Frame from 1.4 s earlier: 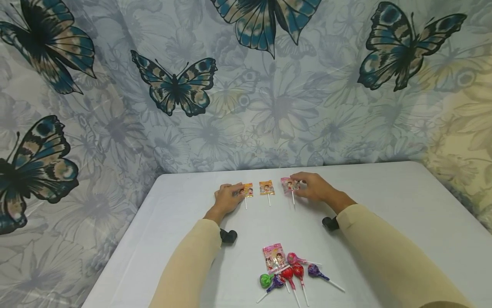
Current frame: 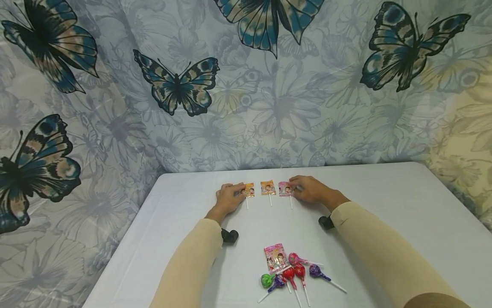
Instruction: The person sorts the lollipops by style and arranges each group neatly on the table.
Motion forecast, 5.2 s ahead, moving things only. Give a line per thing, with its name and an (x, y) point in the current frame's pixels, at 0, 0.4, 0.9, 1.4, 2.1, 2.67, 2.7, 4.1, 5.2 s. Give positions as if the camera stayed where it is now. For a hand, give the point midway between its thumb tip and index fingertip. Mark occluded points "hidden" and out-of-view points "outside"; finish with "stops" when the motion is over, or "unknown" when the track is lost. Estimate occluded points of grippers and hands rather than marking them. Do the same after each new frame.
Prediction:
round pink lollipop: (294, 258) (294, 258) (294, 258) (294, 258) (294, 258) (294, 258) (294, 258) (300, 271) (305, 278)
right hand: (297, 190) (297, 188) (299, 186) (301, 192) (298, 210) (291, 227) (291, 228) (287, 253) (287, 257)

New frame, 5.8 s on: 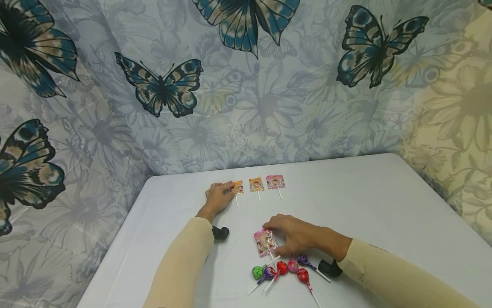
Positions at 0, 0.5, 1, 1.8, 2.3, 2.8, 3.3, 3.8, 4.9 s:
flat lollipop in pink wrapper: (265, 242) (266, 243) (265, 246) (265, 239) (267, 233) (274, 220) (283, 206) (291, 190) (293, 179)
right hand: (274, 243) (274, 243) (273, 247) (272, 242) (275, 236) (281, 223) (291, 207) (300, 191) (301, 178)

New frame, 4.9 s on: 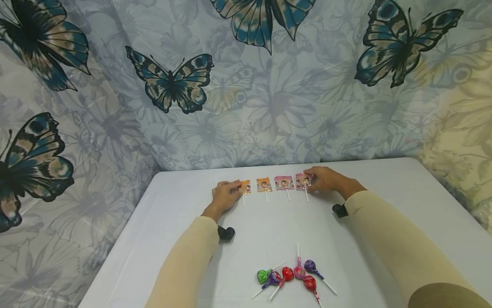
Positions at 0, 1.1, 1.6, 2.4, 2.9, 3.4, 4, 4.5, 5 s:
left hand: (248, 187) (248, 187) (248, 187) (247, 186) (243, 187) (243, 191) (250, 208) (256, 233) (262, 250)
right hand: (312, 181) (309, 182) (312, 182) (315, 180) (321, 180) (321, 189) (319, 207) (319, 224) (315, 247)

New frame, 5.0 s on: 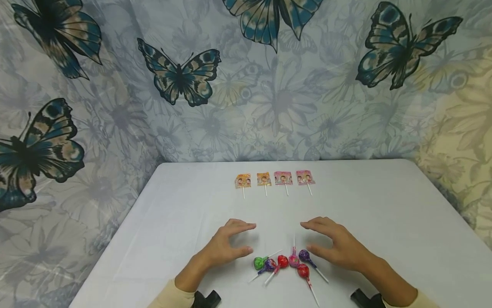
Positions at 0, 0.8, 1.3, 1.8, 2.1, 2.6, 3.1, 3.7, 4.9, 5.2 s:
round green lollipop: (259, 263) (259, 263) (259, 262) (260, 262) (258, 254) (255, 241) (251, 235) (249, 231) (239, 205) (240, 202)
left hand: (261, 239) (267, 258) (269, 265) (268, 265) (267, 256) (262, 241) (259, 236) (255, 232) (247, 205) (249, 201)
right hand: (311, 238) (309, 254) stops

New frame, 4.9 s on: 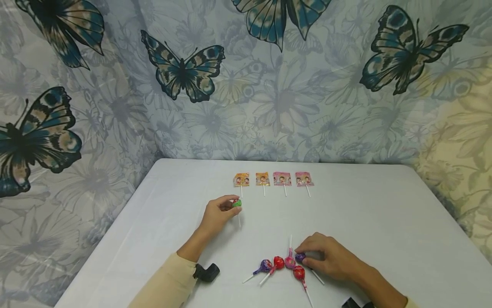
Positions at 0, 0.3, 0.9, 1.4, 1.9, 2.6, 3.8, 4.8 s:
round purple lollipop: (301, 258) (300, 257) (300, 257) (301, 257) (300, 257) (302, 256) (303, 255) (304, 240)
right hand: (305, 259) (305, 260) (305, 260) (304, 258) (304, 258) (306, 260) (307, 258) (309, 242)

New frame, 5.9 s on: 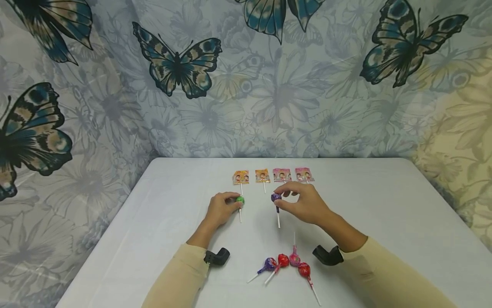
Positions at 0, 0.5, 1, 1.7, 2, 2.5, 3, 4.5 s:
round purple lollipop: (276, 198) (264, 194) (257, 194) (255, 199) stops
right hand: (282, 199) (269, 195) (262, 196) (261, 200) (259, 201) (257, 200) (257, 200) (266, 207)

